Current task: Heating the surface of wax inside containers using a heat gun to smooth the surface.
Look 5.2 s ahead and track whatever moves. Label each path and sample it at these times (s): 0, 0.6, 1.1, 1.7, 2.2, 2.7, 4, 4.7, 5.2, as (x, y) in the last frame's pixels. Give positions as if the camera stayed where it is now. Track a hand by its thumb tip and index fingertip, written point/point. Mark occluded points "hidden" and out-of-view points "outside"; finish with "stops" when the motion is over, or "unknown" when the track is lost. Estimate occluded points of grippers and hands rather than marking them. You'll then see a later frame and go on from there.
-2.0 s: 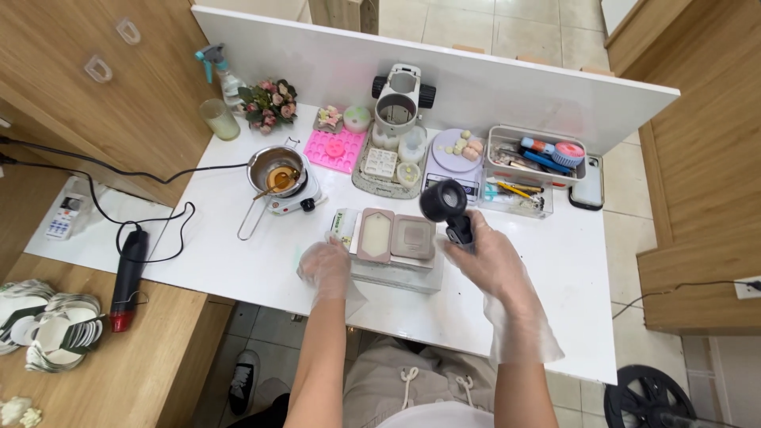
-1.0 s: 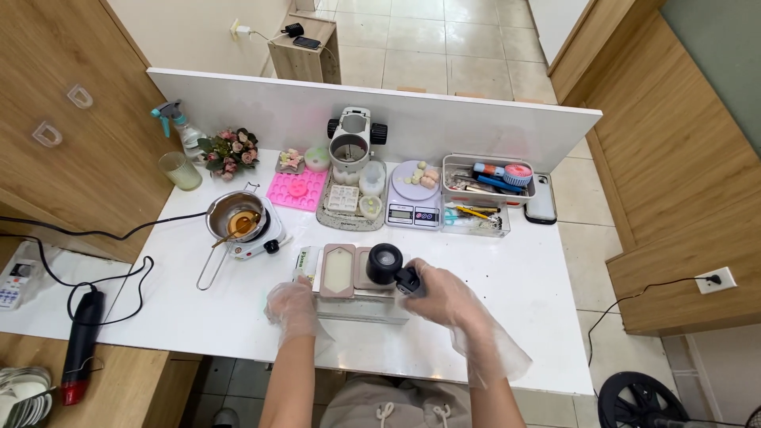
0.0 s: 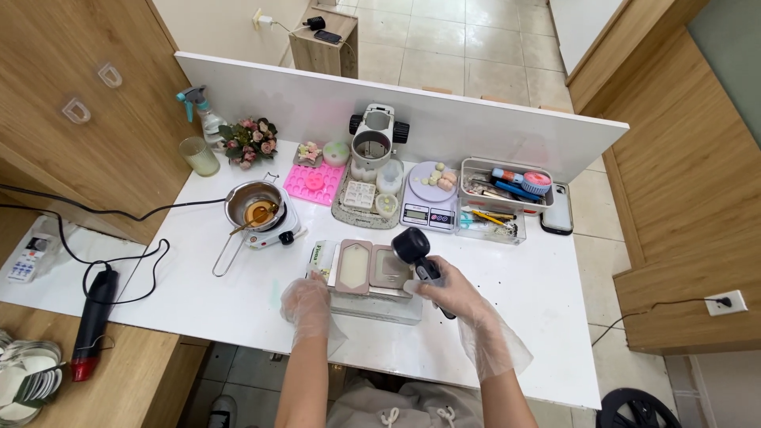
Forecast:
black handheld fan-style blower: (417, 257) (489, 251) (443, 263) (428, 264) (448, 254) (434, 264) (393, 257) (316, 267) (308, 275)
left hand: (313, 270)/(313, 295) (315, 272)/(312, 297) (315, 272)/(306, 298) (318, 273)/(307, 295) (319, 272)/(311, 298) (319, 273)/(312, 296) (402, 254)/(404, 249) (345, 277)/(334, 261) (338, 290)/(327, 269)
right hand: (416, 287)/(422, 265) (472, 275)/(492, 258) (441, 295)/(449, 267) (424, 292)/(437, 269) (434, 277)/(451, 261) (422, 290)/(436, 271) (422, 271)/(409, 258) (432, 298)/(445, 275) (411, 334)/(432, 250)

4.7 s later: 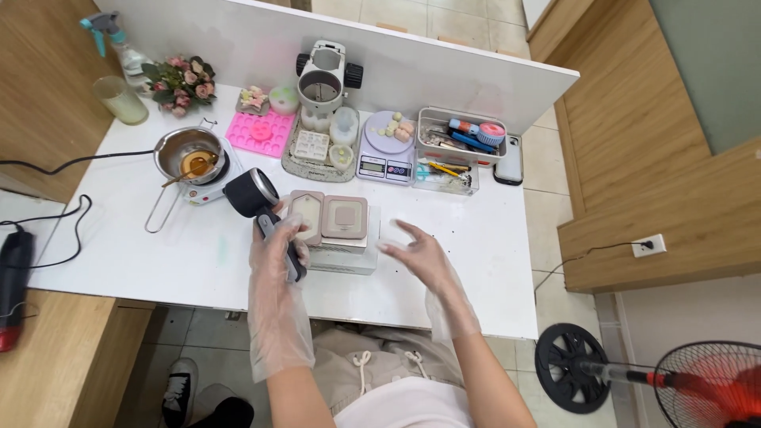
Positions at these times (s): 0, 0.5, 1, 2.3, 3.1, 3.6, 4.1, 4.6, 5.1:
black handheld fan-style blower: (260, 208) (254, 218) (271, 221) (268, 238) (271, 236) (265, 234) (266, 235) (270, 234) (276, 236)
left hand: (292, 218)/(281, 204) (285, 232)/(275, 214) (297, 244)/(288, 222) (294, 253)/(286, 240) (297, 254)/(287, 237) (292, 258)/(280, 238) (291, 259)/(276, 242) (296, 260)/(283, 242) (299, 259)/(288, 244)
right hand: (386, 244)/(400, 223) (365, 280)/(387, 197) (344, 253)/(362, 193) (346, 256)/(359, 194) (347, 255)/(360, 199) stops

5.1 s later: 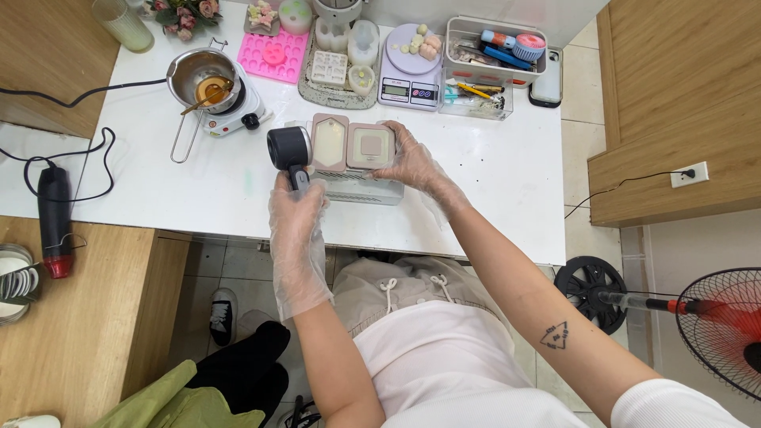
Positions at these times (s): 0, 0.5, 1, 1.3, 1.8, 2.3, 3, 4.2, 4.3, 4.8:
black handheld fan-style blower: (294, 162) (293, 161) (290, 161) (292, 160) (288, 160) (287, 160) (286, 166) (284, 162) (286, 165) (238, 153)
left hand: (320, 185)/(306, 171) (320, 185)/(305, 170) (317, 185)/(303, 171) (318, 185)/(302, 169) (314, 184)/(297, 168) (314, 183)/(298, 170) (313, 185)/(297, 181) (312, 185)/(293, 178) (314, 182)/(293, 178) (278, 173)/(247, 165)

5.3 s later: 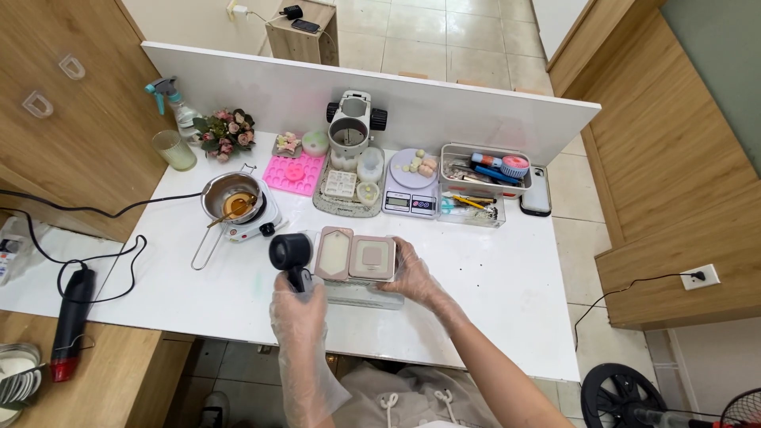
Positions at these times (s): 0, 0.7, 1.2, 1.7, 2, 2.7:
black handheld fan-style blower: (294, 262) (292, 257) (312, 258) (329, 262) (340, 270) (419, 215)
left hand: (316, 286)/(292, 276) (320, 280)/(289, 269) (333, 281)/(309, 268) (353, 277)/(328, 267) (355, 273)/(338, 276) (326, 265)/(330, 269)
right hand: (374, 293)/(391, 239) (373, 290)/(388, 238) (375, 298)/(392, 236) (385, 307)/(386, 286) (366, 306)/(362, 281) (391, 229)/(400, 224)

